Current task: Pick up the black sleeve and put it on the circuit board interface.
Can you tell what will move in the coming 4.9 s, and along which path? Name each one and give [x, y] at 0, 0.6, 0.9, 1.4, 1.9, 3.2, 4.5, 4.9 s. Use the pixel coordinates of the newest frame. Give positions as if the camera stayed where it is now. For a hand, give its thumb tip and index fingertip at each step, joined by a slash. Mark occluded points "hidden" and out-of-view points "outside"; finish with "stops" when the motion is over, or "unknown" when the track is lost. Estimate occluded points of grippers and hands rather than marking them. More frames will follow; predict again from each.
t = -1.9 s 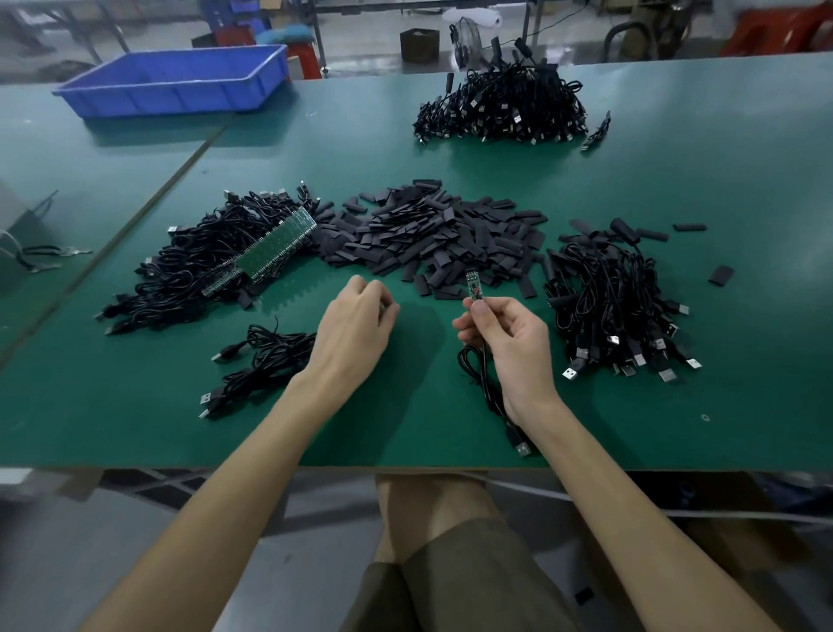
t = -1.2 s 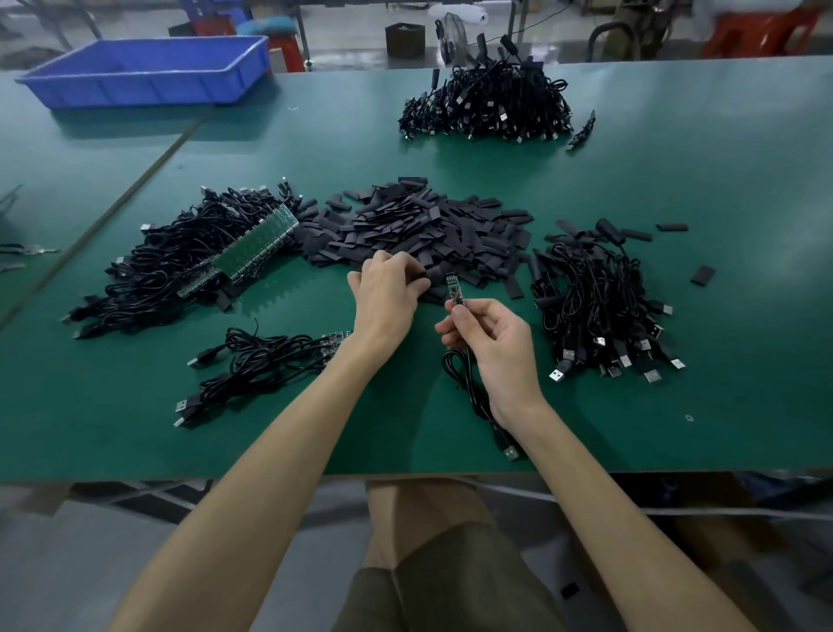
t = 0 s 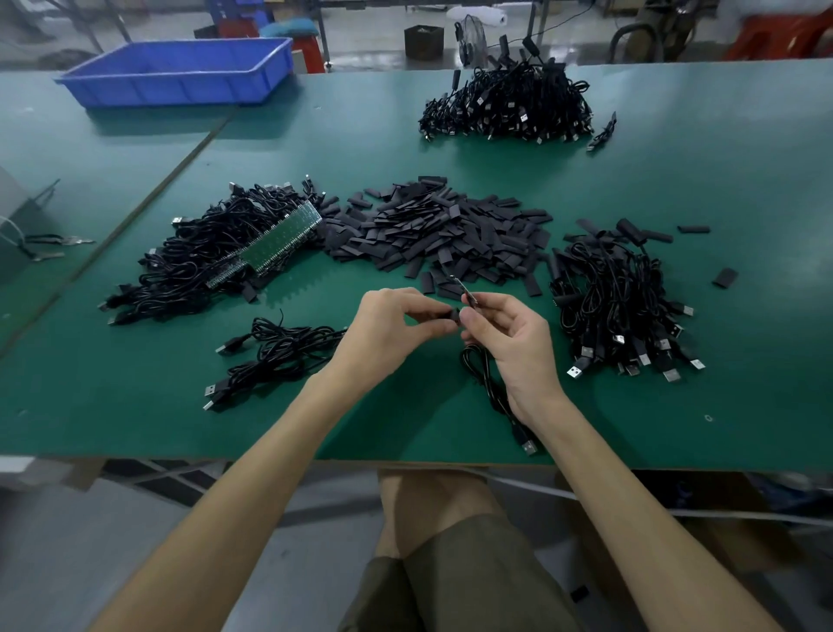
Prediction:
black USB cable with circuit board: [488, 374] [493, 379] [494, 380] [492, 385] [492, 386] [485, 389] [478, 390] [478, 393]
flat black sleeve: [452, 314] [429, 309] [429, 309] [424, 323] [427, 326] [431, 329] [426, 337] [424, 345]
left hand: [453, 325]/[452, 312] [425, 315]/[426, 304] [424, 317]/[425, 304] [417, 327]/[420, 315] [420, 332]/[425, 317] [407, 334]/[432, 319] [396, 337]/[421, 343] [406, 345]/[422, 350]
right hand: [465, 313]/[468, 302] [468, 315]/[466, 312] [467, 316]/[465, 315] [458, 325]/[455, 323] [460, 325]/[457, 325] [445, 331]/[444, 332] [439, 341]/[437, 335] [437, 351]/[435, 345]

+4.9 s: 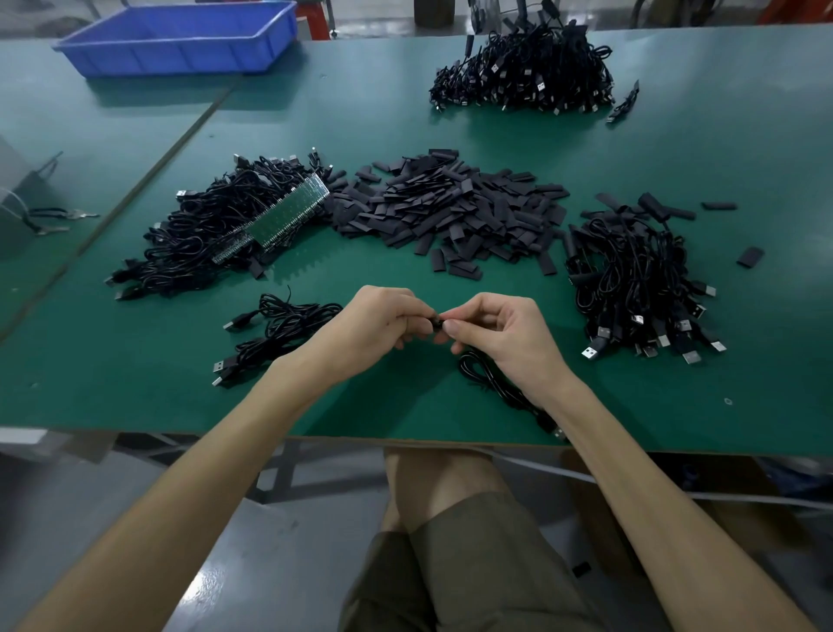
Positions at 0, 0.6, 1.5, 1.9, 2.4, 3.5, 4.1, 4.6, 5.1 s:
black USB cable with circuit board: [489, 373] [489, 371] [486, 377] [487, 379] [488, 381] [485, 371] [484, 371] [502, 363] [555, 251]
flat black sleeve: [435, 323] [434, 323] [432, 330] [431, 332] [431, 336] [436, 327] [430, 327] [482, 269] [548, 163]
left hand: [416, 323]/[432, 329] [419, 324]/[432, 326] [424, 330]/[435, 330] [426, 332]/[439, 320] [427, 334]/[440, 324] [429, 331]/[434, 316] [419, 326]/[433, 320] [490, 330]/[482, 336] [553, 231]/[540, 249]
right hand: [447, 330]/[446, 324] [446, 322]/[446, 320] [443, 325]/[441, 326] [437, 329]/[445, 328] [436, 333]/[446, 330] [449, 324]/[455, 322] [448, 324]/[452, 322] [486, 287]/[489, 266] [522, 271]/[497, 265]

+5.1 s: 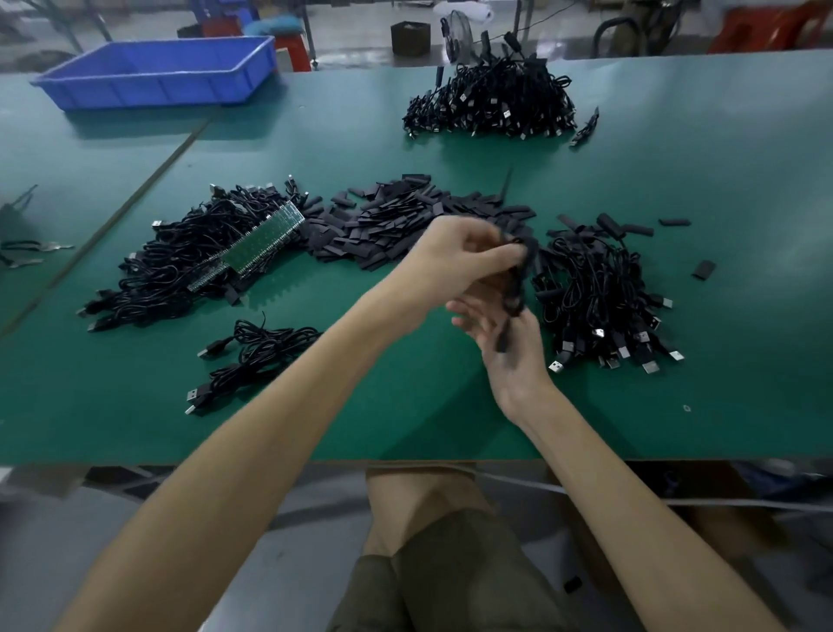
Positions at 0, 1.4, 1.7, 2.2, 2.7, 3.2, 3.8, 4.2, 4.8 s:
bunch of cables on joined circuit boards: [263, 360] [311, 354] [360, 360] [328, 360] [392, 348] [369, 362] [369, 362] [313, 362] [255, 379]
black USB cable with circuit board: hidden hidden hidden hidden hidden [434, 286] [469, 345] [477, 354] [477, 355]
left hand: [513, 252]/[503, 269] [370, 324]/[366, 321] [413, 325]/[409, 321] [409, 328]/[410, 323] [387, 293]/[393, 292] [421, 236]/[426, 237] [428, 288]/[424, 279] [391, 359]/[384, 326] [394, 294]/[407, 279]
right hand: [489, 290]/[465, 285] [430, 322]/[436, 306] [418, 342]/[427, 346] [423, 338]/[432, 345] [431, 328]/[441, 335] [417, 321]/[425, 291] [457, 290]/[442, 317] [469, 294]/[463, 306] [472, 289]/[453, 306]

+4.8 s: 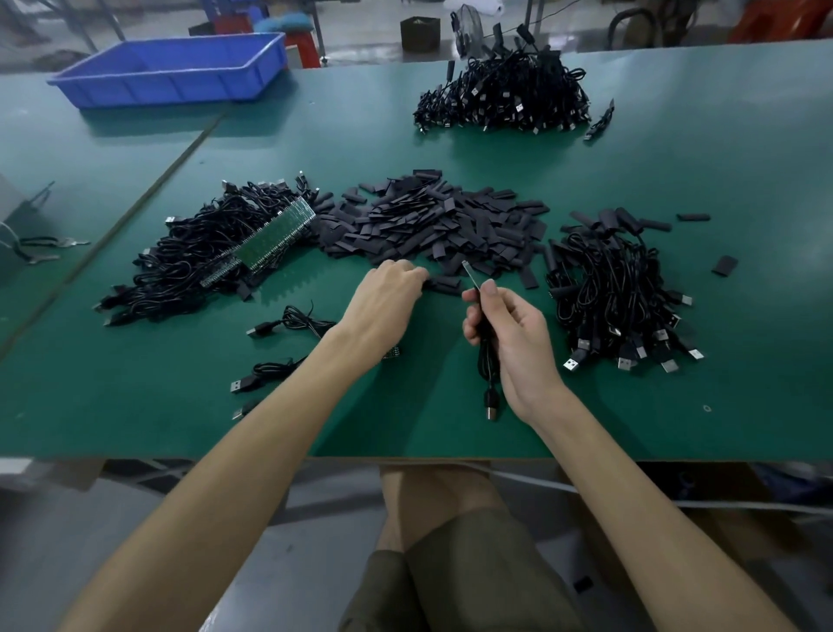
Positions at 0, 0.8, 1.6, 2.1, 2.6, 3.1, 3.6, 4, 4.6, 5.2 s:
black USB cable with circuit board: [488, 352] [484, 359] [489, 360] [488, 361] [489, 370] [490, 373] [490, 376] stops
flat black sleeve: hidden [432, 331] [448, 318] [434, 305] [421, 300] [420, 300] [422, 306] [431, 319] [432, 324] [434, 327]
left hand: [404, 290]/[417, 275] [427, 331]/[425, 321] [455, 322]/[450, 324] [432, 309]/[414, 325] [416, 303]/[413, 316] [415, 302]/[418, 297] [407, 313]/[416, 291] [424, 319]/[425, 309] [428, 327]/[415, 325] [424, 334]/[425, 320]
right hand: [484, 285]/[464, 302] [471, 293]/[454, 309] [454, 306]/[459, 313] [479, 292]/[454, 308] [462, 308]/[460, 310] [458, 308]/[463, 320] [451, 317]/[455, 326] [447, 315]/[445, 324] [446, 319]/[442, 325] [446, 320]/[445, 331]

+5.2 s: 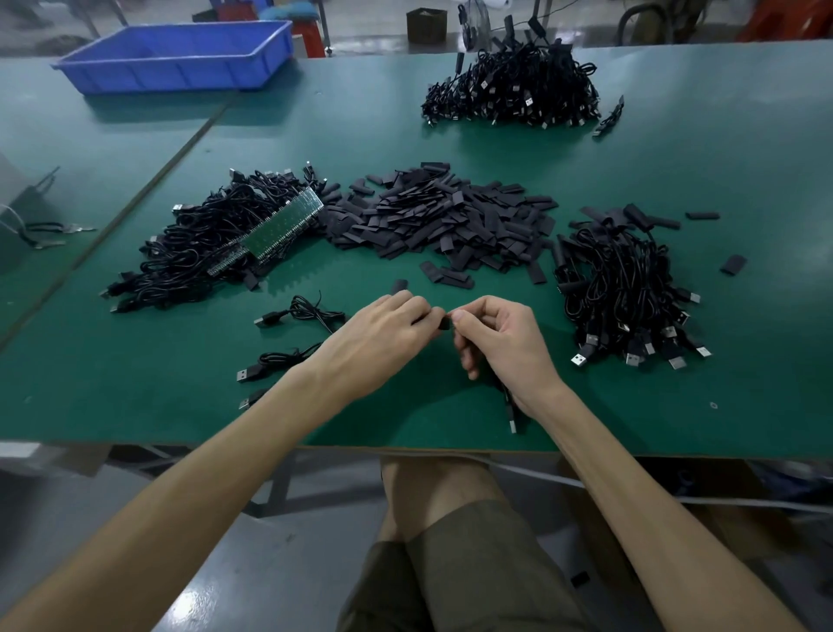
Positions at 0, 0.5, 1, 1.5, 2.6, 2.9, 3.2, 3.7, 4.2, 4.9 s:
black USB cable with circuit board: [492, 373] [491, 374] [491, 369] [488, 372] [488, 378] [490, 382] [492, 386] [492, 393] [494, 379] [494, 381]
flat black sleeve: [442, 322] [438, 329] [451, 319] [435, 320] [427, 332] [429, 340] [430, 345] [430, 351] [442, 330] [432, 326]
left hand: [432, 328]/[434, 314] [426, 338]/[431, 342] [438, 326]/[444, 316] [416, 320]/[425, 336] [414, 335]/[418, 348] [414, 341]/[433, 343] [411, 347]/[430, 350] [418, 354]/[426, 362] [429, 328]/[436, 328] [439, 331]/[447, 325]
right hand: [455, 315]/[454, 325] [451, 320]/[451, 329] [460, 312]/[459, 321] [446, 316]/[447, 319] [439, 327]/[435, 332] [437, 338]/[446, 334] [436, 343]/[449, 341] [433, 353]/[448, 349] [449, 328]/[460, 326] [455, 332]/[464, 331]

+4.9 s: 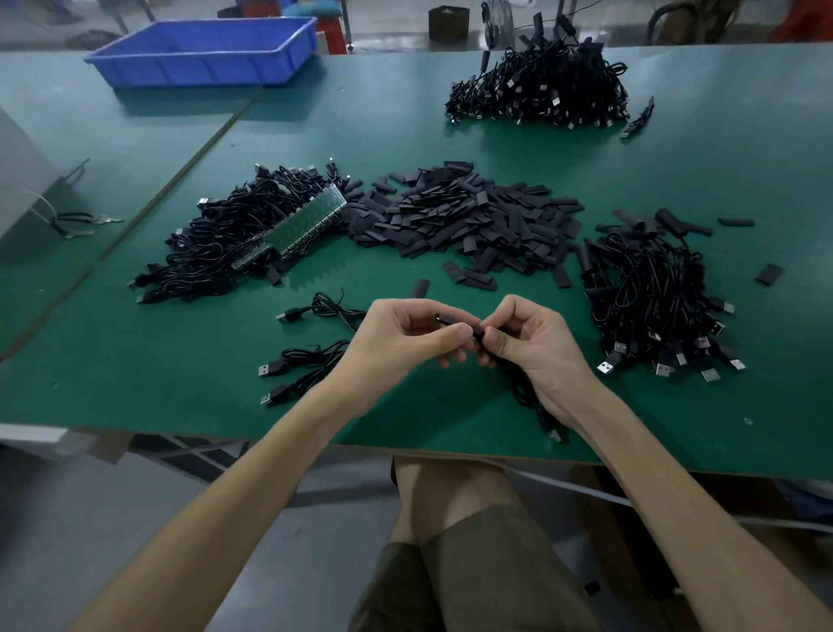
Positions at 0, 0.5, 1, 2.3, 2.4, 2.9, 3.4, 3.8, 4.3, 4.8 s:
bunch of cables on joined circuit boards: [314, 357] [314, 357] [314, 357] [314, 357] [314, 357] [314, 357] [314, 357] [314, 357] [361, 349] [421, 340]
black USB cable with circuit board: [519, 383] [518, 382] [517, 380] [529, 306] [578, 265] [655, 253] hidden hidden hidden hidden
flat black sleeve: [457, 326] [457, 325] [460, 325] [550, 190] [557, 179] hidden hidden hidden hidden hidden
left hand: [465, 331]/[472, 325] [466, 332]/[474, 327] [442, 316]/[469, 319] [536, 291]/[531, 296] [584, 256]/[574, 261] [692, 259]/[636, 243] [696, 283]/[622, 267] [660, 277]/[622, 280] [411, 339]/[404, 324] [465, 306]/[462, 304]
right hand: [480, 332]/[489, 332] [477, 334]/[488, 334] [479, 331]/[484, 325] [560, 273]/[509, 280] [538, 287]/[510, 278] [531, 279]/[498, 288] [510, 296]/[495, 293] [505, 299]/[492, 293] [503, 302]/[486, 299] [464, 322]/[471, 317]

